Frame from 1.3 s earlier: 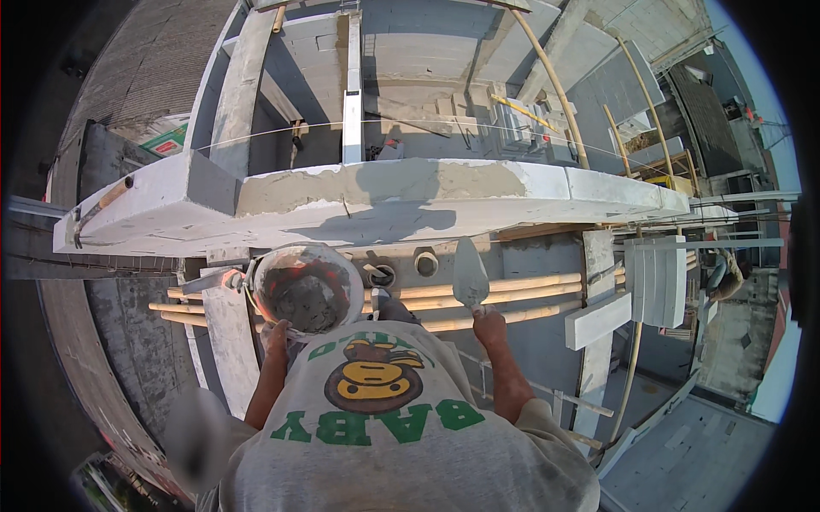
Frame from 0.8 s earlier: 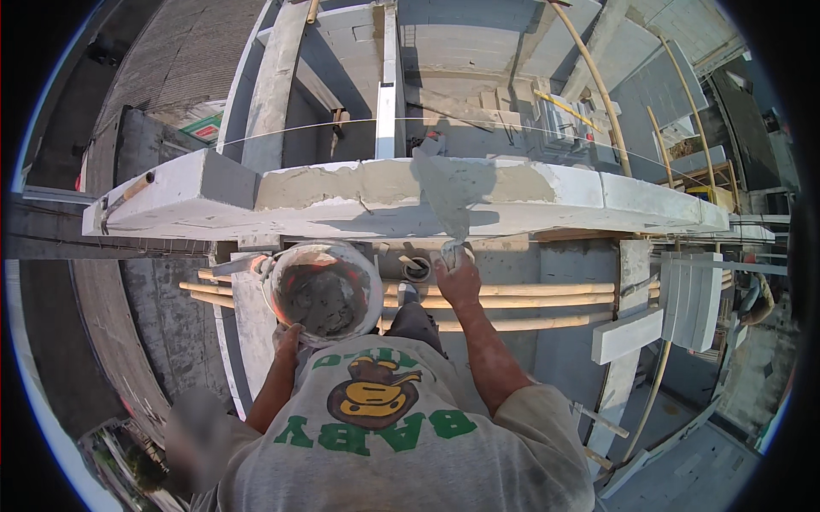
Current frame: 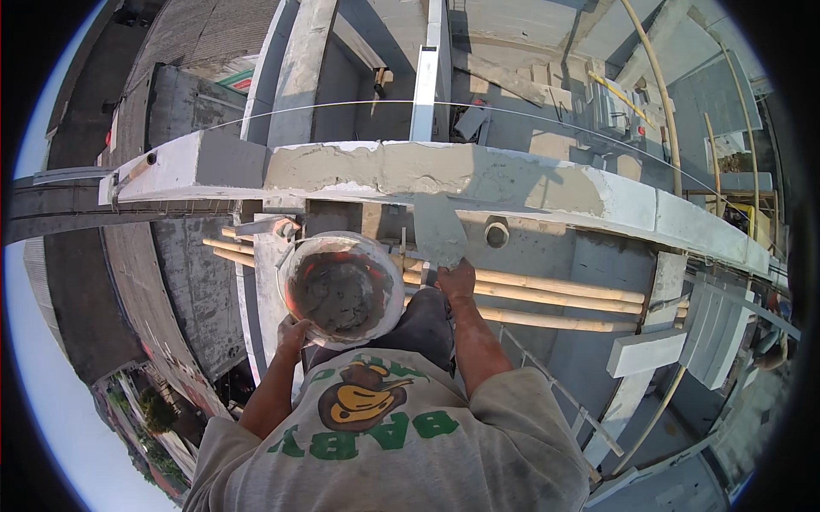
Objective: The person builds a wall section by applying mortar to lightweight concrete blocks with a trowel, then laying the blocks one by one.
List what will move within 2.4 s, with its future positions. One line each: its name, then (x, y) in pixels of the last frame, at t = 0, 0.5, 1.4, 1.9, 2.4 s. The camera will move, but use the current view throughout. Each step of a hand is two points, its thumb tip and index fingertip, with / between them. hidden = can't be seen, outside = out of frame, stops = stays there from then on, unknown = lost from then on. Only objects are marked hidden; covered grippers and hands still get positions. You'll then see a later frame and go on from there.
white mortar bucket: (340, 289) (358, 274) (302, 277) (297, 274) (290, 278)
pointed metal trowel: (441, 233) (520, 264) (514, 211) (316, 261) (326, 300)
left hand: (309, 323)/(308, 318) (325, 300)/(325, 294) (286, 306)/(288, 307) (278, 304)/(278, 297) (277, 304)/(278, 295)
right hand: (442, 265)/(450, 254) (521, 309)/(537, 303) (526, 272)/(543, 261) (350, 262)/(352, 248) (355, 287)/(357, 277)

